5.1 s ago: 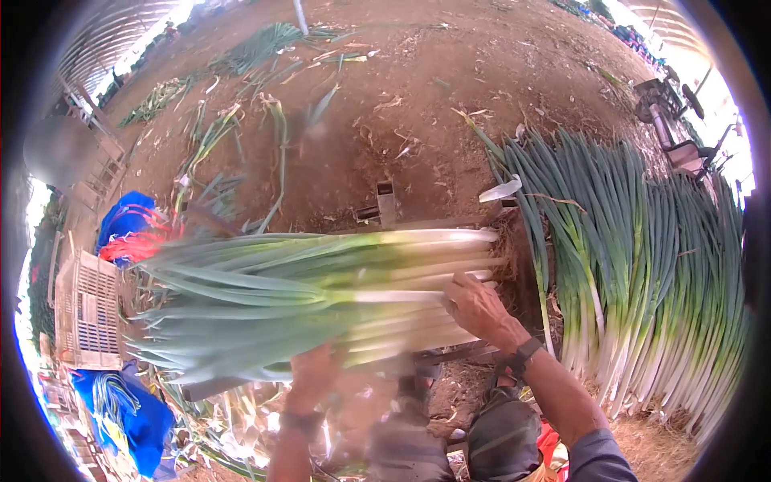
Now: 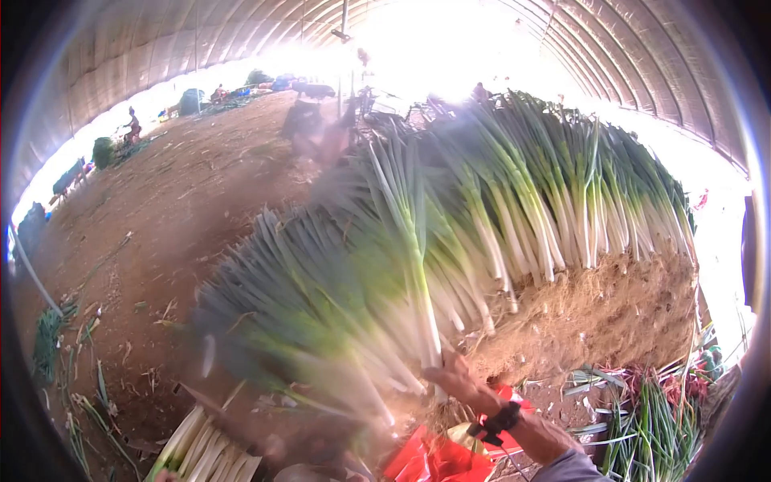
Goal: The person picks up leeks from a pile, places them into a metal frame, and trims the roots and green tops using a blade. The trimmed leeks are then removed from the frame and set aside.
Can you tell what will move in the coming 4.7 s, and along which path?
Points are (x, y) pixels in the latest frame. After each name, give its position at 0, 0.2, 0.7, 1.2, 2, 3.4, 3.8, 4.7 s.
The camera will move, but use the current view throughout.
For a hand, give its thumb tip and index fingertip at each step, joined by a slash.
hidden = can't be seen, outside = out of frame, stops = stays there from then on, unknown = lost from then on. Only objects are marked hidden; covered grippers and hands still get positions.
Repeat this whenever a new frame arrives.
second bunch of leeks: hidden (389, 298) (347, 372) (342, 367) (127, 449) outside outside outside

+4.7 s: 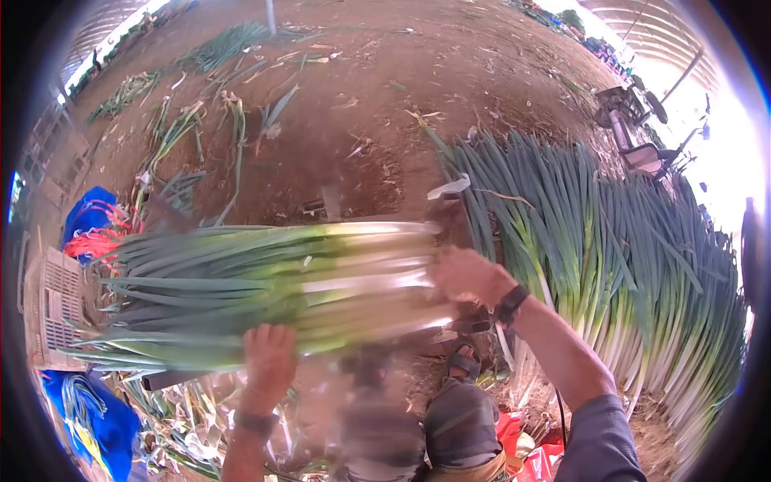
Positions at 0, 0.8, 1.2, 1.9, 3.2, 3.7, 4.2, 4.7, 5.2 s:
third bunch of leeks: hidden hidden hidden hidden hidden hidden (610, 323) (620, 314) (627, 314)
left hand: (296, 354)/(294, 338) (296, 357)/(294, 334) (293, 357)/(292, 332) (276, 360)/(269, 333) (268, 354)/(253, 326) unknown
right hand: (442, 280)/(445, 278) (453, 229)/(447, 214) (426, 324)/(419, 315) (418, 331)/(420, 329) (572, 375)/(590, 366) unknown

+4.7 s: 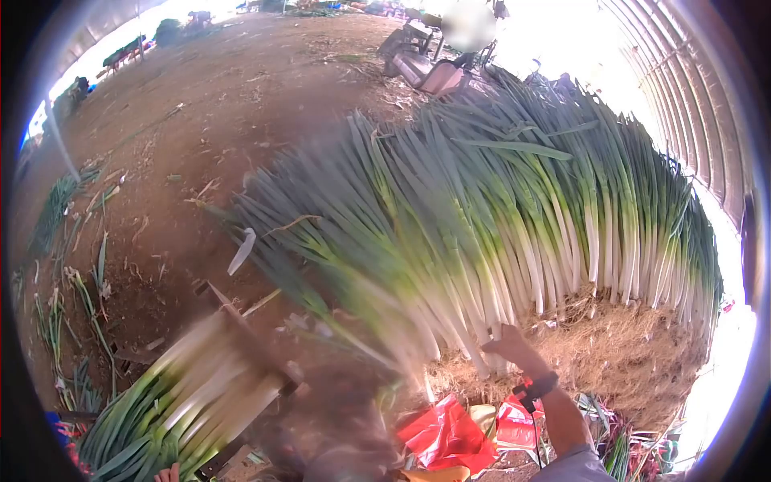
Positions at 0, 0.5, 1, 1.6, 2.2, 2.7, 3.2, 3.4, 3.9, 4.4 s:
third bunch of leeks: (465, 259) (466, 260) (466, 252) (230, 318) (146, 476) (143, 429) (152, 429) (152, 426) (153, 427) (155, 432)
left hand: outside/(178, 470) outside/(174, 470) outside/(176, 471) outside/(178, 468) outside/(186, 468) outside/(180, 466) outside/(177, 465) outside/(173, 465) (187, 449)/(173, 433) (196, 455)/(183, 443)
right hand: (484, 347)/(485, 335) (483, 346)/(482, 329) (481, 344)/(479, 336) (415, 457)/(413, 416) (218, 442)/(211, 422) (213, 398)/(203, 388) (245, 391)/(230, 384) (251, 393)/(236, 385) (243, 393)/(236, 387) (218, 385)/(206, 376)

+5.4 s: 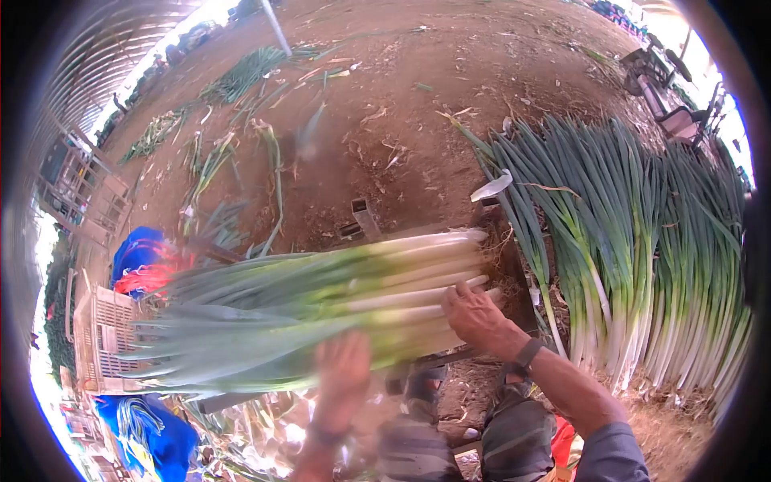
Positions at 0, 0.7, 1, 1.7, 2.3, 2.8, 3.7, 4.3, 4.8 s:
left hand: (364, 354)/(364, 338) (352, 316)/(346, 314) (358, 325)/(358, 298) (305, 324)/(298, 301) (339, 336)/(330, 305) (329, 327)/(332, 310) stops
right hand: (459, 317)/(454, 306) (470, 313)/(467, 308) (465, 317)/(460, 309) (469, 321)/(452, 290) (465, 319)/(453, 290) (583, 356)/(584, 351) (633, 360)/(637, 357) (653, 349)/(652, 353) (636, 346)/(641, 343)

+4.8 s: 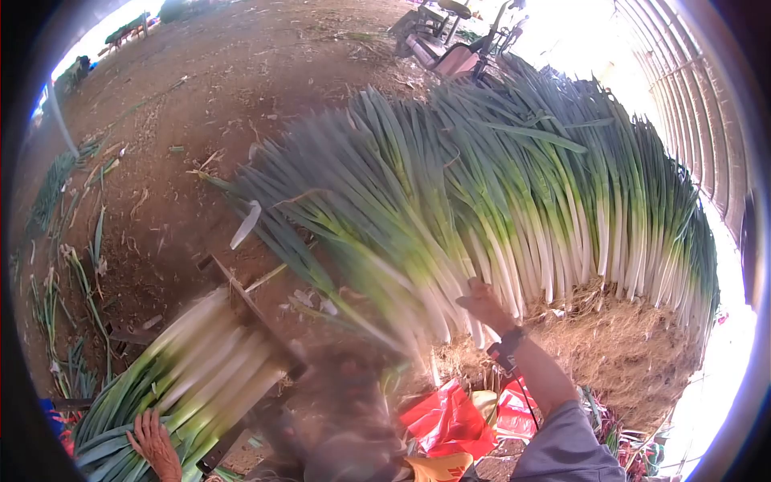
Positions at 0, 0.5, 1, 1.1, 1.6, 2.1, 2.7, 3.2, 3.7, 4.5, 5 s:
fourth bunch of leeks: (438, 239) (428, 233) (448, 220) (446, 220) (430, 231) (441, 227) (418, 151) (125, 35) hidden (126, 404) (121, 401)
right hand: (460, 300)/(467, 293) (451, 306)/(458, 296) (484, 279)/(482, 270) (479, 280)/(481, 272) (447, 296)/(460, 279) (466, 288)/(464, 274) (510, 184)/(505, 174) unknown

